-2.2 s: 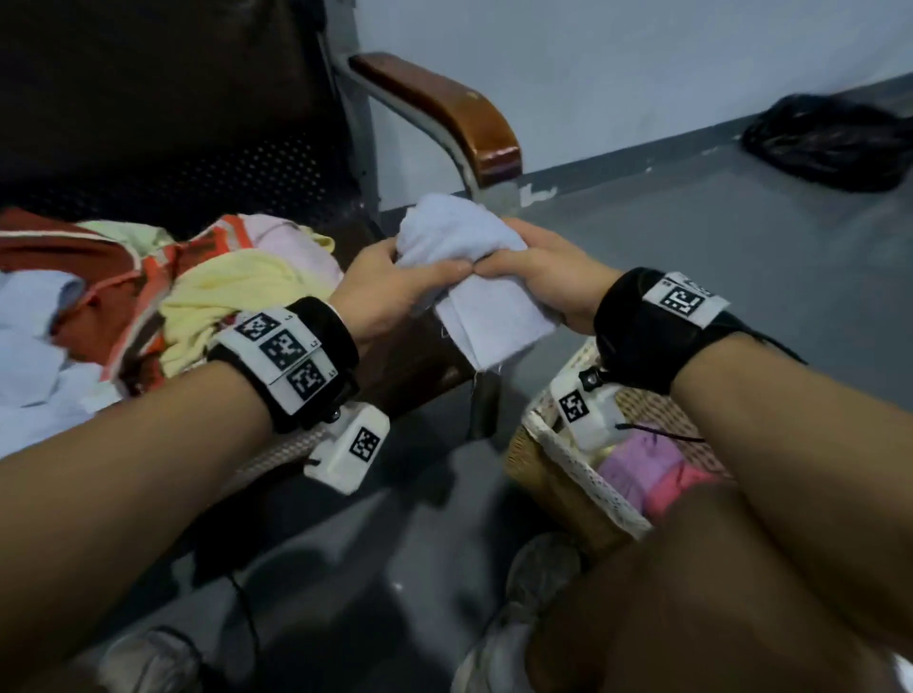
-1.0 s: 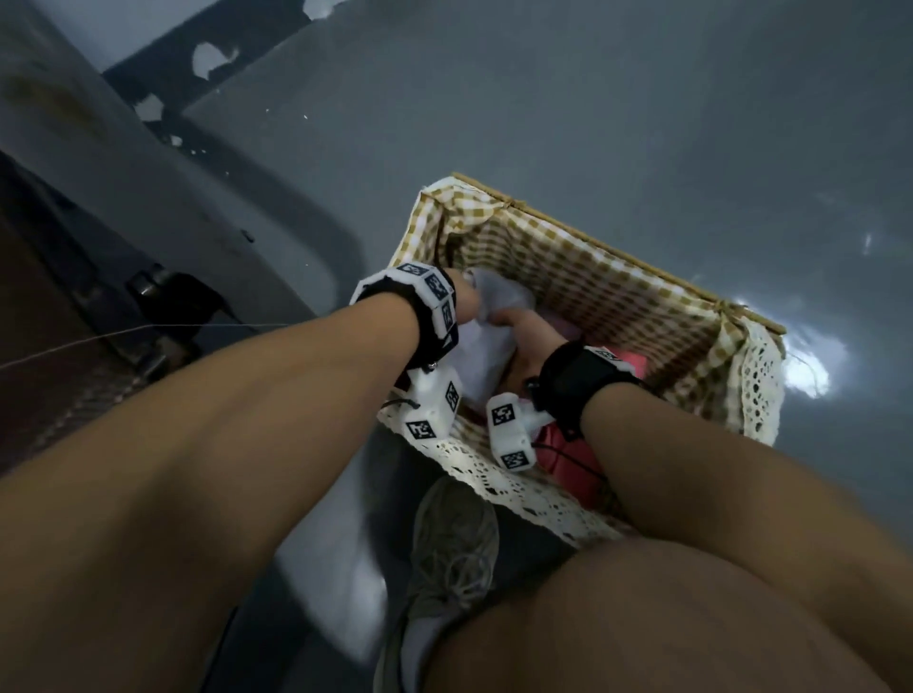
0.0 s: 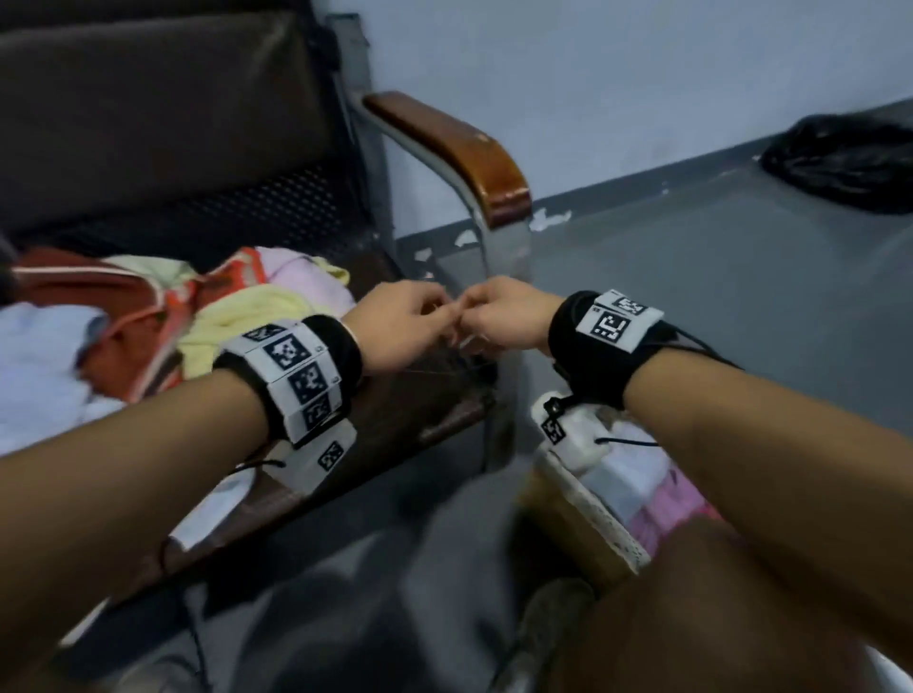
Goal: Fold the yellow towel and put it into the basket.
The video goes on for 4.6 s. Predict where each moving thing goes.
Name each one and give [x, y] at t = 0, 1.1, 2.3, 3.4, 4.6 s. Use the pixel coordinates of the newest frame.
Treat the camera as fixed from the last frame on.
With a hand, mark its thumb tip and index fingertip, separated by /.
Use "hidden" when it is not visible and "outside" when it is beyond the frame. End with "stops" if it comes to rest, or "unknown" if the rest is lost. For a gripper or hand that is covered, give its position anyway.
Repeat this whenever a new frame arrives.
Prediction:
yellow towel: [240, 317] [187, 324] [218, 333] [248, 368] [234, 389]
left hand: [463, 303]/[453, 330] [184, 344]/[175, 317] [162, 293]/[186, 294] [254, 361]/[215, 334] [225, 323]/[232, 322]
right hand: [460, 327]/[450, 336] [218, 282]/[234, 299] [246, 317]/[269, 234] [276, 279]/[295, 281] [245, 288]/[253, 292]

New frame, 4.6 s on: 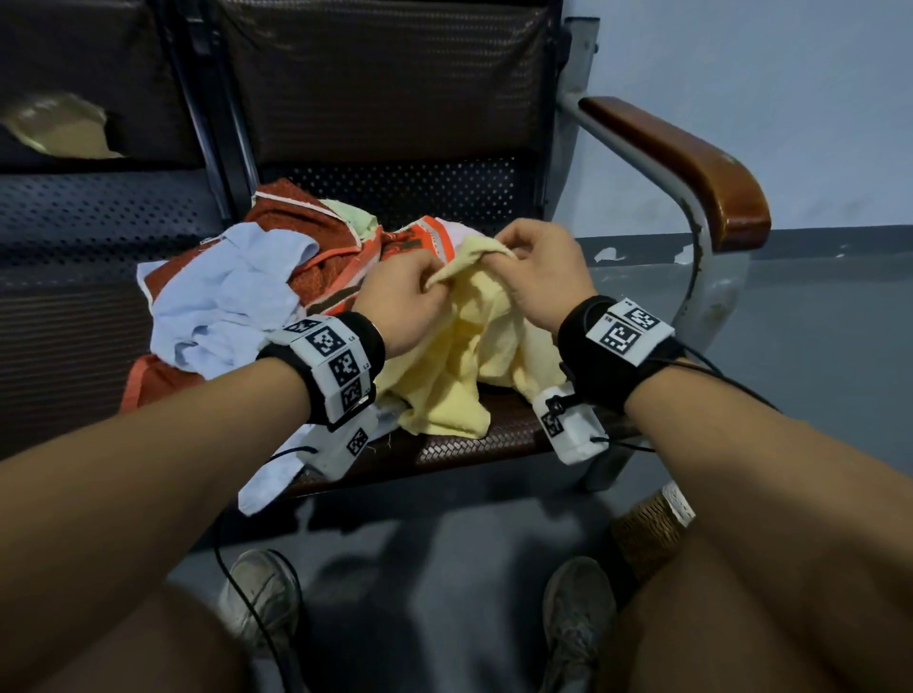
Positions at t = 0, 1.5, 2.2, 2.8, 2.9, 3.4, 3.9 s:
yellow towel: [456, 340] [442, 312] [437, 287] [426, 303] [428, 303] [426, 308] [434, 293]
left hand: [448, 281]/[453, 281] [416, 196]/[427, 198] [331, 168]/[333, 185] [292, 211]/[310, 214] [301, 211]/[318, 230] [293, 184]/[315, 227] [280, 195]/[306, 203]
right hand: [479, 254]/[486, 259] [477, 340]/[453, 352] [459, 241]/[472, 264] [508, 292]/[529, 295] [515, 282]/[534, 290] [497, 322]/[512, 328] [541, 255]/[543, 264]

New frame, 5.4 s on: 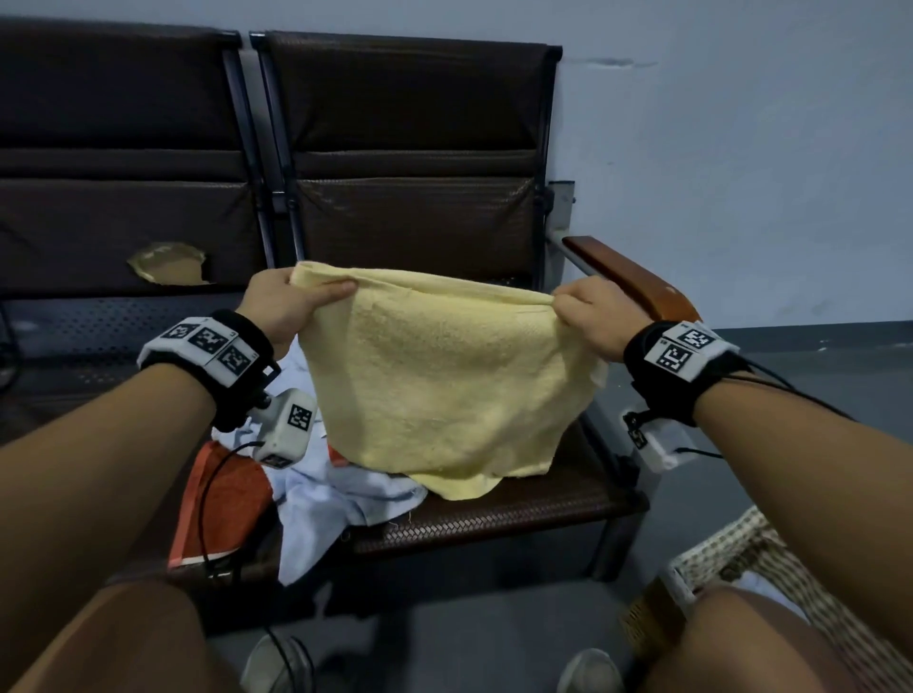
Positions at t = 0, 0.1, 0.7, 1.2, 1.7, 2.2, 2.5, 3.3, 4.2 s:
yellow towel: [445, 374] [448, 370] [477, 348] [502, 355] [485, 324] [466, 383] [462, 437] [454, 421] [462, 438]
left hand: [355, 284]/[347, 280] [353, 271]/[344, 270] [478, 216]/[478, 248] [464, 286]/[490, 280] [452, 233]/[449, 228] [415, 396]/[420, 390] [425, 438]/[422, 442] [430, 416]/[425, 408] [410, 409]/[403, 414]
right hand: [549, 301]/[566, 327] [528, 294]/[552, 325] [505, 212]/[498, 245] [507, 275]/[469, 248] [548, 250]/[541, 255] [515, 381]/[513, 395] [503, 449]/[513, 454] [479, 428]/[478, 416] [494, 435]/[503, 430]

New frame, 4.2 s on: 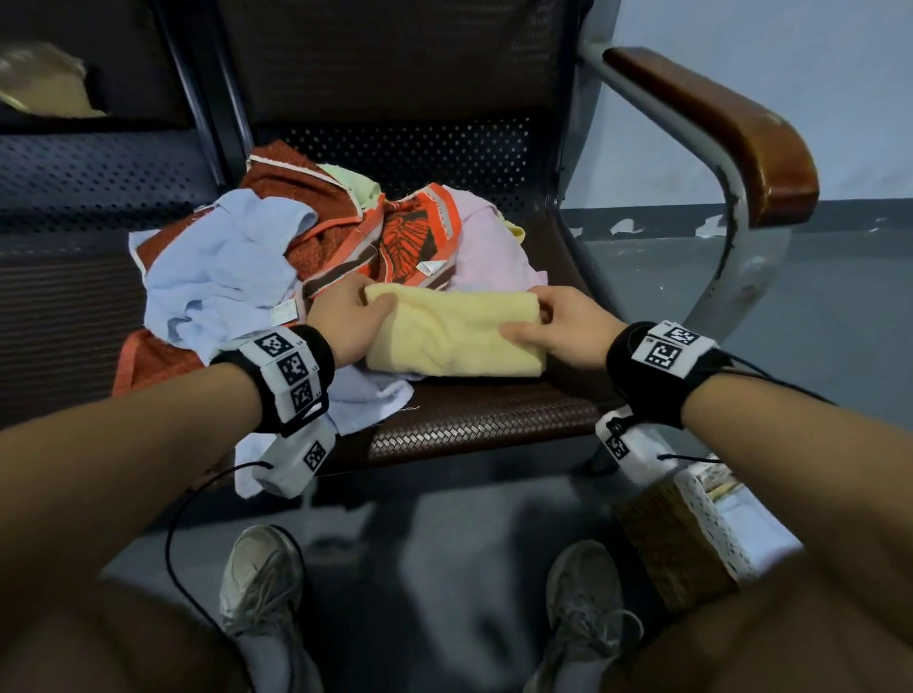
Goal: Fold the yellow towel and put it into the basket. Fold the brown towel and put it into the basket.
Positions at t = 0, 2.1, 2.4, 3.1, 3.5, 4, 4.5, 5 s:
yellow towel: [456, 333] hidden [836, 603] outside stops
brown towel with white trim: [402, 240] [402, 240] [402, 240] [402, 240] [402, 240] [390, 253] [437, 213] [471, 254]

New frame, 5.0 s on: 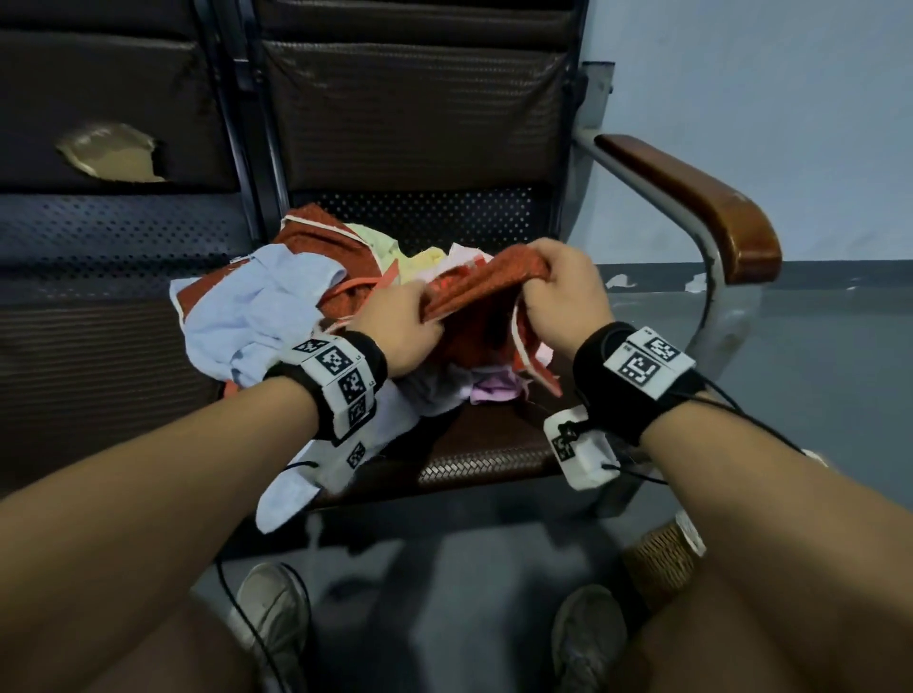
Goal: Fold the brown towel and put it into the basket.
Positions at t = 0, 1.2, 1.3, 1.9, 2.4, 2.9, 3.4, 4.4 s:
brown towel with white trim: [485, 303] [476, 313] [468, 314] [453, 346] [440, 322] [465, 249] [469, 243] [507, 309]
left hand: [433, 326]/[434, 315] [462, 229]/[486, 223] [453, 219]/[478, 211] [383, 244]/[371, 254] [322, 209]/[339, 232] [345, 111]/[338, 99] [378, 6]/[386, 82] [494, 117]/[496, 126]
right hand: [535, 282]/[504, 270] [439, 344]/[472, 374] [468, 320]/[469, 338] [524, 325]/[530, 330] [586, 283]/[557, 277] [636, 105]/[636, 145] [584, 92]/[576, 154] [561, 168]/[591, 174]

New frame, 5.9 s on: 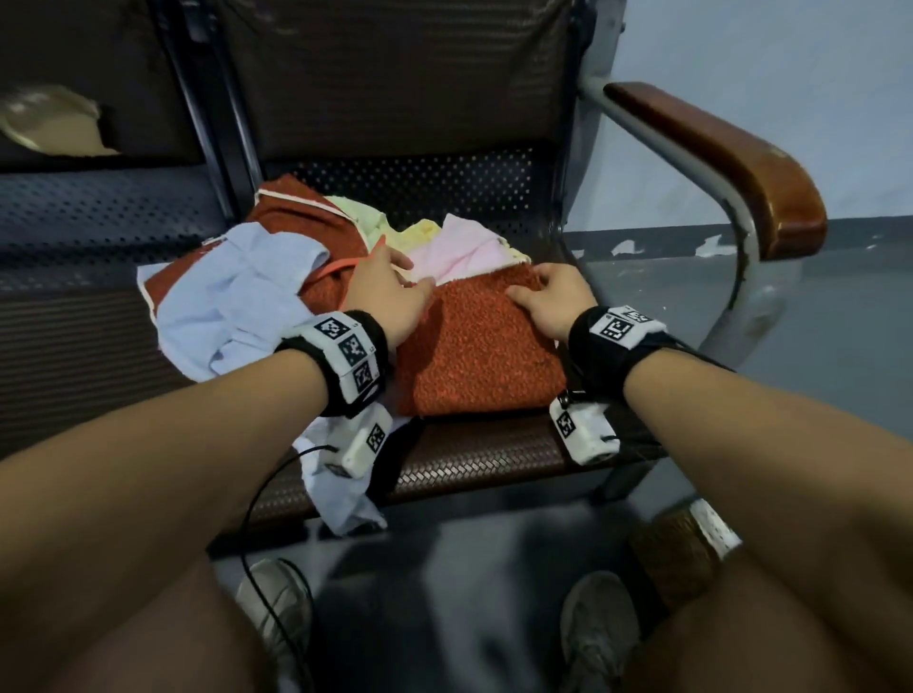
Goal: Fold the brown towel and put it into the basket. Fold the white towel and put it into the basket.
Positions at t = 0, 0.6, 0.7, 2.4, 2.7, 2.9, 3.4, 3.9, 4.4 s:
brown towel with white trim: [478, 343] [471, 345] [471, 342] [879, 338] outside outside outside outside hidden
left hand: [430, 277]/[411, 267] [411, 359]/[418, 346] [404, 343]/[404, 352] [780, 281]/[779, 265] outside outside outside/[899, 662] outside [567, 331]/[570, 327]
right hand: [507, 288]/[518, 279] [517, 406]/[499, 333] [522, 386]/[507, 344] [801, 298]/[786, 273] outside outside outside outside [584, 306]/[575, 314]

